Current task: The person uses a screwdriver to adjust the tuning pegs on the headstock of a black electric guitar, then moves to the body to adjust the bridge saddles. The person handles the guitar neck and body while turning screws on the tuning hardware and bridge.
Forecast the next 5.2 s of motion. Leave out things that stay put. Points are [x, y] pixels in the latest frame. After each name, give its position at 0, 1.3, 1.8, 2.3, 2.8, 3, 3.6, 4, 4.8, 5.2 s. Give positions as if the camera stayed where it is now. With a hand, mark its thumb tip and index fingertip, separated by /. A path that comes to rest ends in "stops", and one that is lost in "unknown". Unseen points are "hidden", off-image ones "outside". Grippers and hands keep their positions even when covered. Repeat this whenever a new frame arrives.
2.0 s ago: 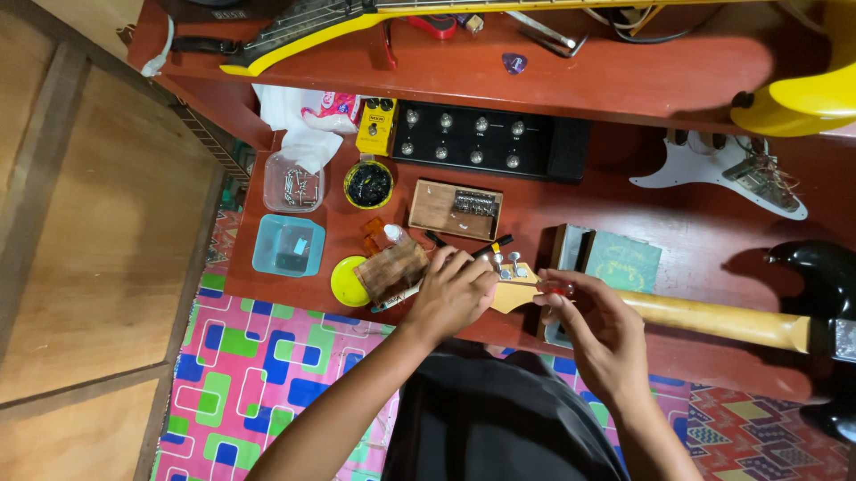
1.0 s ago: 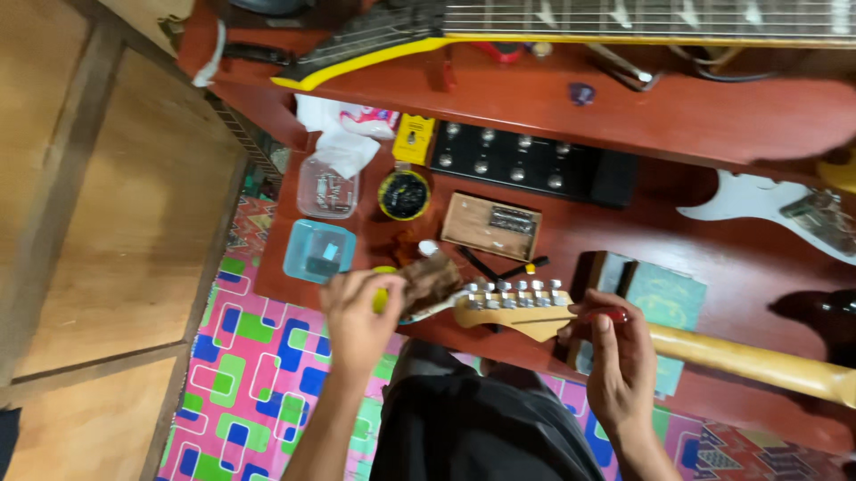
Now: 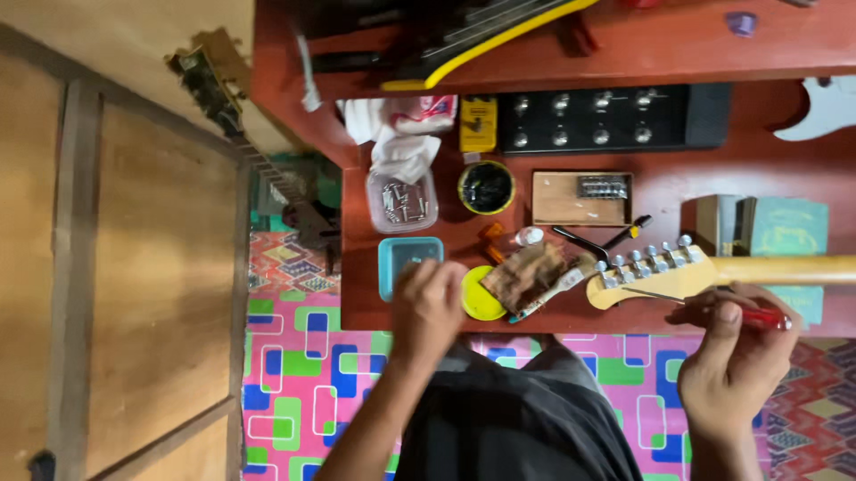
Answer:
red-handled screwdriver: [722, 310] [753, 271] [755, 274] [747, 262] [751, 256] [745, 265] [748, 248] [744, 241] [755, 242] [758, 249]
left hand: [455, 269]/[460, 277] [658, 267]/[680, 250] [792, 283]/[789, 246] [806, 275]/[785, 256] [804, 279]/[802, 245] [798, 270]/[772, 252] [791, 256]/[786, 235] [775, 250]/[767, 231] [664, 272]/[681, 254] [649, 266]/[652, 269]
right hand: [730, 307]/[739, 290] [740, 271]/[743, 261] [729, 288]/[729, 265] [715, 277]/[724, 254] [731, 265]/[754, 228] [718, 276]/[725, 256] [725, 267]/[731, 239] [730, 263]/[725, 236] [743, 258]/[756, 203] [757, 246]/[748, 228]

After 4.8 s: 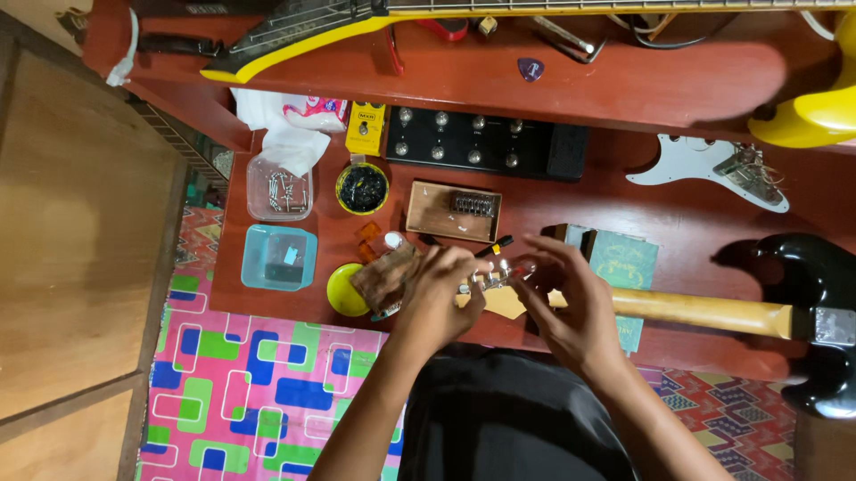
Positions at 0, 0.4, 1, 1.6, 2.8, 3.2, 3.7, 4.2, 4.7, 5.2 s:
red-handled screwdriver: [522, 270] [529, 277] [542, 273] [546, 282] [557, 299] [446, 280] [444, 299] [519, 318] [524, 303] [496, 301]
left hand: [474, 289]/[487, 274] [475, 284]/[474, 287] [479, 281]/[475, 286] [480, 295]/[478, 302] [476, 318]/[469, 312] [276, 265]/[274, 261] [280, 255]/[282, 253] [442, 292]/[452, 264] [447, 277]/[464, 268] [478, 304]/[504, 296]
right hand: [513, 283]/[524, 234] [530, 274]/[524, 256] [544, 266]/[544, 265] [539, 288]/[534, 271] [581, 305]/[558, 283] [476, 281]/[461, 265] [467, 313]/[469, 292] [524, 315]/[525, 311] [519, 297]/[518, 294] [497, 312]/[489, 304]

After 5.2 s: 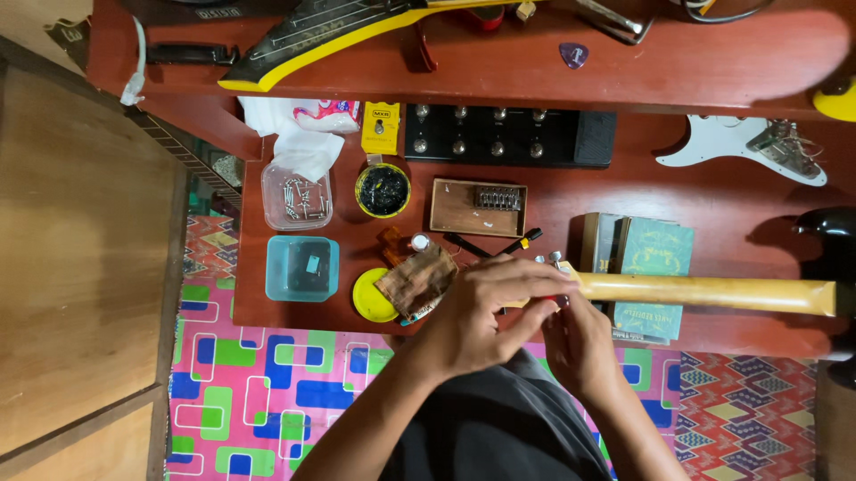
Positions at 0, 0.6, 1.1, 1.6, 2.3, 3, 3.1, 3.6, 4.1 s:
red-handled screwdriver: [558, 298] [542, 293] [540, 282] [547, 273] [542, 274] [561, 269] [563, 268] [578, 270] [580, 270]
left hand: [552, 305]/[578, 295] [569, 301]/[571, 279] [579, 288]/[573, 252] [572, 278]/[582, 256] [581, 277]/[567, 257] [507, 302]/[513, 284] [503, 294]/[511, 283] [504, 291]/[509, 283] [509, 287]/[511, 289]
right hand: [551, 307]/[542, 300] [527, 295]/[542, 291] [527, 290]/[529, 272] [544, 279]/[544, 241] [530, 282]/[538, 282] [562, 286]/[591, 230] [566, 282]/[584, 234] [598, 276]/[581, 254] [578, 281]/[583, 245]

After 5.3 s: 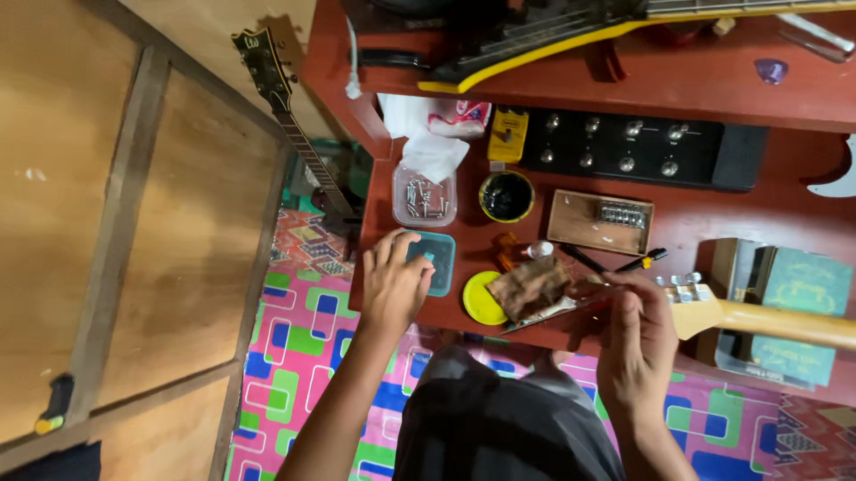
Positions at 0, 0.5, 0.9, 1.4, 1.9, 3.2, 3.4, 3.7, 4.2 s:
red-handled screwdriver: [595, 294] [694, 326] [715, 340] [720, 326] [722, 320] [719, 313] [713, 309] [692, 308] [719, 305]
left hand: [427, 274]/[426, 271] [446, 258]/[441, 255] [603, 306]/[599, 276] [597, 297]/[582, 287] [595, 298]/[591, 287] [744, 323]/[761, 302] [728, 312]/[746, 292] [743, 313]/[735, 297] [762, 316]/[778, 293]
right hand: [631, 299]/[608, 282] [703, 316]/[689, 301] [717, 321]/[687, 328] [714, 318]/[706, 328] [718, 310]/[711, 321] [679, 323]/[675, 310] [690, 312]/[675, 298] [666, 317]/[680, 298] [683, 312]/[700, 294]

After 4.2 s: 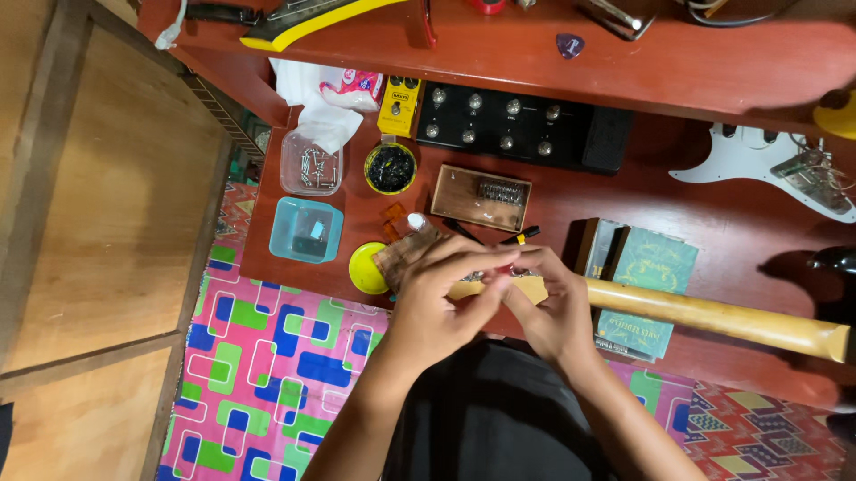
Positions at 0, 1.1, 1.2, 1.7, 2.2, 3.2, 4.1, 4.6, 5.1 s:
red-handled screwdriver: [500, 271] [501, 289] [495, 289] [498, 287] [496, 273] [510, 272] [523, 264] [467, 264] [461, 318]
left hand: [513, 279]/[521, 258] [517, 294]/[502, 273] [520, 292]/[516, 260] [519, 302]/[527, 279] [508, 287]/[507, 266] [456, 316]/[457, 303] [470, 284]/[470, 286] [301, 241]/[300, 242] [298, 241]/[307, 238]
right hand: [491, 281]/[502, 263] [486, 296]/[481, 280] [491, 292]/[484, 278] [497, 290]/[498, 254] [500, 287]/[501, 258] [498, 285]/[499, 263] [511, 269]/[519, 254] [458, 266]/[470, 246] [459, 323]/[464, 305]

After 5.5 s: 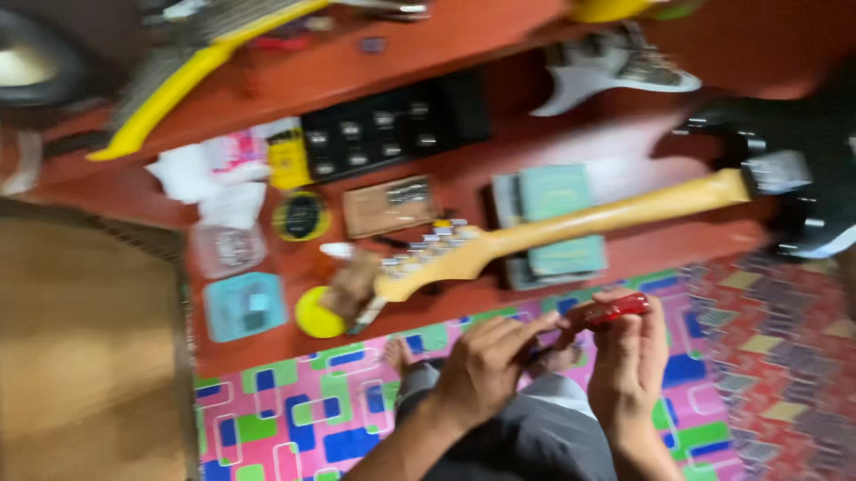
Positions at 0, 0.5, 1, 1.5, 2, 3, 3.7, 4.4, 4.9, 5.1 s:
red-handled screwdriver: [593, 315] outside outside outside outside outside outside outside outside outside
left hand: [554, 358]/[555, 313] outside outside outside [852, 167]/[844, 144] [855, 164]/[846, 144] [855, 165]/[845, 146] outside/[850, 144] stops
right hand: [632, 323]/[605, 300] outside outside outside outside outside outside outside outside outside

